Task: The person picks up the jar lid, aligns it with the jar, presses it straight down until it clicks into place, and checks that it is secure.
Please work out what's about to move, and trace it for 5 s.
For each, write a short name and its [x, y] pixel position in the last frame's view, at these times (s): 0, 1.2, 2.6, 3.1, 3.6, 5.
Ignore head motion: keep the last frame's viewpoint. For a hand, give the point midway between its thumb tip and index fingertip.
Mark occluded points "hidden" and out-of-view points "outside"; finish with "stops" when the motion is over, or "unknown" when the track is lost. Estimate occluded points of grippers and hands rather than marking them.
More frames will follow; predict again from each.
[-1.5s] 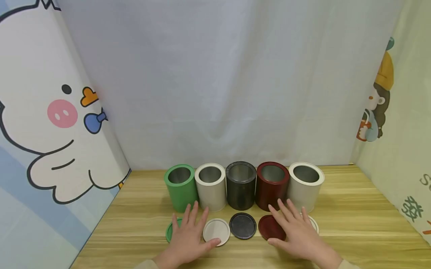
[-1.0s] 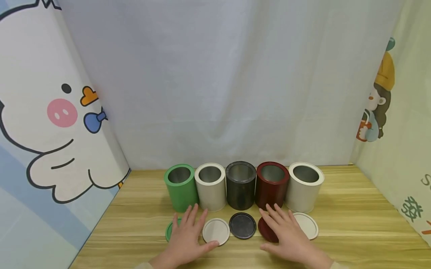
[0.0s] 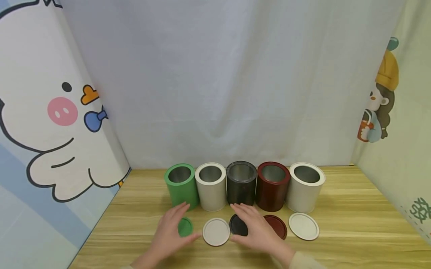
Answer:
left hand: [194, 214] [181, 217] [177, 224] stops
right hand: [226, 216] [205, 220] [191, 226] [189, 225] stops

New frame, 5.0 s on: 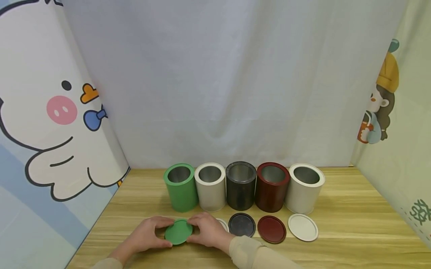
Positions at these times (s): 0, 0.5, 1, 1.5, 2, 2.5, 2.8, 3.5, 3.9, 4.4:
green jar lid: [178, 232] [179, 230] [180, 228] [183, 225] [184, 215] [184, 209] [184, 204] [182, 191] [181, 184] [180, 178]
left hand: [175, 226] [175, 225] [176, 222] [178, 219] [179, 211] [178, 205] [177, 201] [176, 189] [175, 183] [175, 176]
right hand: [187, 225] [187, 223] [188, 221] [191, 218] [192, 210] [191, 203] [191, 198] [191, 186] [190, 180] [190, 174]

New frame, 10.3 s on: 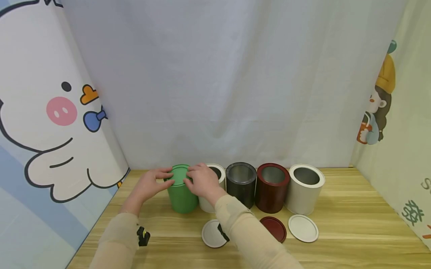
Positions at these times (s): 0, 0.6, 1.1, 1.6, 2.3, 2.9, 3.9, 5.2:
left hand: [174, 175] [174, 175] [174, 175] [174, 176] [172, 175] [182, 182] [201, 204] [208, 221]
right hand: [185, 175] [185, 175] [185, 175] [185, 175] [187, 180] [196, 189] [212, 205] [222, 222]

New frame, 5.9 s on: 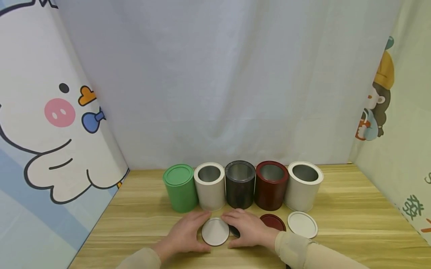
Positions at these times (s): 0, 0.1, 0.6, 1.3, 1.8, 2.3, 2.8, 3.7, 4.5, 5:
white jar lid: [215, 232] [215, 232] [216, 232] [216, 233] [215, 232] [213, 220] [212, 209] [211, 197] [210, 183] [209, 173]
left hand: [209, 224] [208, 225] [209, 226] [209, 227] [208, 226] [206, 215] [203, 205] [202, 194] [202, 180] [201, 172]
right hand: [222, 225] [221, 225] [220, 226] [218, 226] [218, 225] [218, 213] [216, 204] [216, 193] [216, 179] [214, 170]

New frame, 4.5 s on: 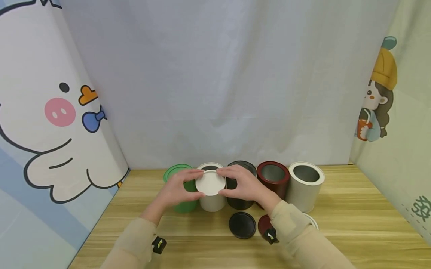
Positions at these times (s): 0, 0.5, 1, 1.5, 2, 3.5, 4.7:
white jar lid: [211, 183] [210, 174] stops
left hand: [202, 181] [202, 172] [202, 169] [202, 170] [202, 170] [203, 173] [203, 173]
right hand: [216, 179] [214, 170] stops

